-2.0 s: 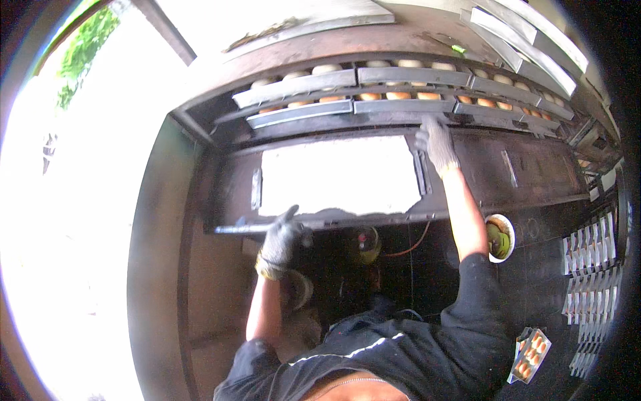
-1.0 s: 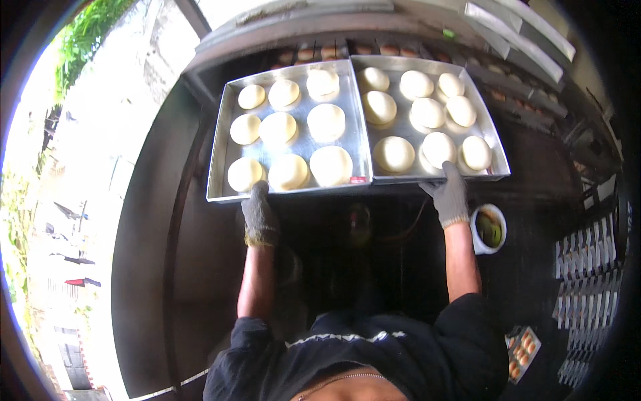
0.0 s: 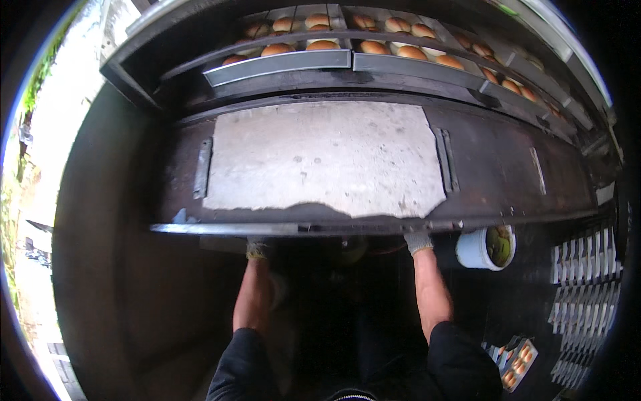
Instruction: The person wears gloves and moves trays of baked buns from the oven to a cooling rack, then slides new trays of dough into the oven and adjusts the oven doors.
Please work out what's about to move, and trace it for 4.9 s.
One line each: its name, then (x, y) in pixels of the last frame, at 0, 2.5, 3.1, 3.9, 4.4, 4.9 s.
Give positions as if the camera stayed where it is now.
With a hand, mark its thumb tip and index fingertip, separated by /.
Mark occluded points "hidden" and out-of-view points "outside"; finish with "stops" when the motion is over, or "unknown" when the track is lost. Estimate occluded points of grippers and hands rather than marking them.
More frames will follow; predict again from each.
metal tray of pale buns: hidden (563, 109) (556, 298) hidden hidden hidden
metal tray of pale buns: hidden (580, 126) (592, 281) hidden hidden hidden
left hand: (263, 227)/(260, 226) (544, 124)/(537, 129) (518, 351)/(512, 350) (482, 186)/(474, 182) (517, 266)/(515, 249) (504, 367)/(494, 359)
right hand: (401, 215)/(400, 212) (579, 144)/(574, 135) (583, 302)/(579, 296) (534, 192)/(531, 190) (535, 240)/(534, 227) (576, 239)/(572, 229)

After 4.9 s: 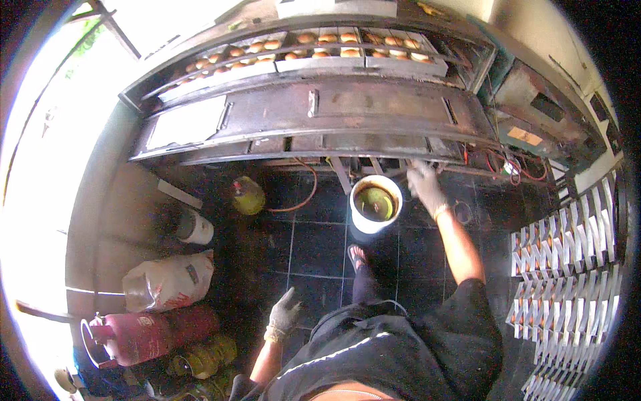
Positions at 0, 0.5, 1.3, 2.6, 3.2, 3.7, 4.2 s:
metal tray of dough balls: hidden outside (368, 75) (405, 37) stops
metal tray of dough balls: outside outside outside outside outside (314, 123) (317, 54)
left hand: (302, 303)/(294, 289) (285, 244)/(273, 240) (261, 136)/(260, 115) (381, 93)/(370, 90) (283, 145)/(275, 131) (230, 162)/(235, 151) (252, 63)/(252, 61)
right hand: (411, 171)/(411, 164) outside (492, 140)/(491, 138) (434, 21)/(429, 16) (455, 12)/(453, 4) (419, 143)/(409, 127) (369, 54)/(365, 52)

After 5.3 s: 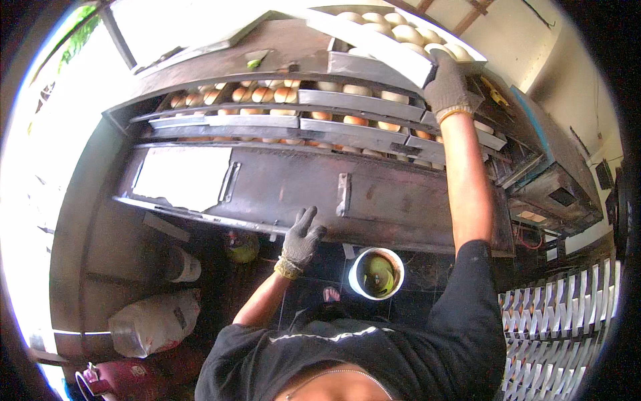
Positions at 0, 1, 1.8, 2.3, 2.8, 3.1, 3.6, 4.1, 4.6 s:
metal tray of dough balls: (386, 42) (223, 150) (245, 93) stops
metal tray of dough balls: (379, 70) (379, 70) (359, 49) (154, 161) (132, 143) (161, 115) (162, 105) stops
left hand: (318, 229)/(309, 209) (164, 196)/(159, 178) (170, 168)/(174, 160) (84, 200)/(102, 187) (101, 167)/(110, 159) (131, 123)/(131, 122) (138, 141)/(136, 134) (129, 303)/(133, 300) (133, 314)/(138, 312)
right hand: (422, 70)/(427, 52) (282, 183)/(283, 165) (368, 72)/(377, 68) (155, 259)/(173, 233) (161, 158)/(169, 144) (197, 105)/(207, 99) (188, 140)/(198, 126) (162, 295)/(168, 287) (198, 308)/(205, 304)

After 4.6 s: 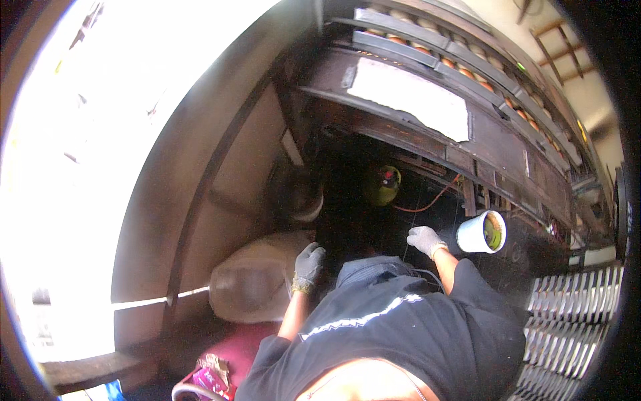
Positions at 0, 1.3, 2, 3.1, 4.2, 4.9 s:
long metal oven door with windows and handle: (496, 140) (518, 106) (504, 96) stops
left hand: (321, 250)/(325, 247) (504, 97)/(494, 76) (491, 102)/(488, 83) (369, 111)/(364, 117) (380, 228)/(371, 224) (407, 302)/(400, 294)
right hand: (409, 237)/(410, 233) (541, 122)/(543, 116) (513, 127)/(515, 120) (437, 135)/(442, 130) (446, 162)/(447, 161) (486, 149)/(490, 150)

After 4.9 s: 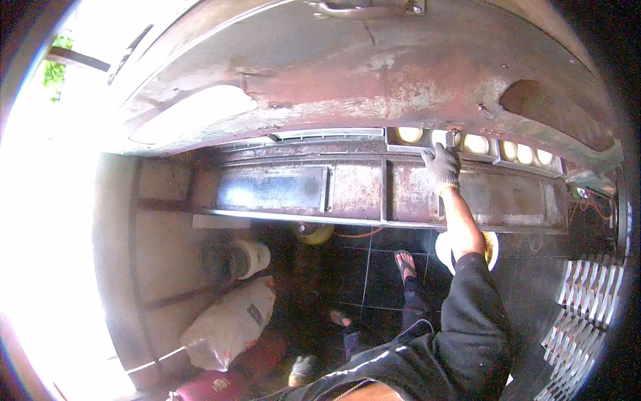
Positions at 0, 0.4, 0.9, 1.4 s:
metal tray of pale buns: (441, 141) (434, 134) (461, 137) (461, 137)
left hand: (316, 365)/(315, 354) (347, 336)/(336, 327) (368, 376)/(366, 368) (377, 377)/(375, 367)
right hand: (428, 155)/(438, 152) (427, 142)/(437, 137) (479, 288)/(481, 283) (519, 162)/(518, 164)

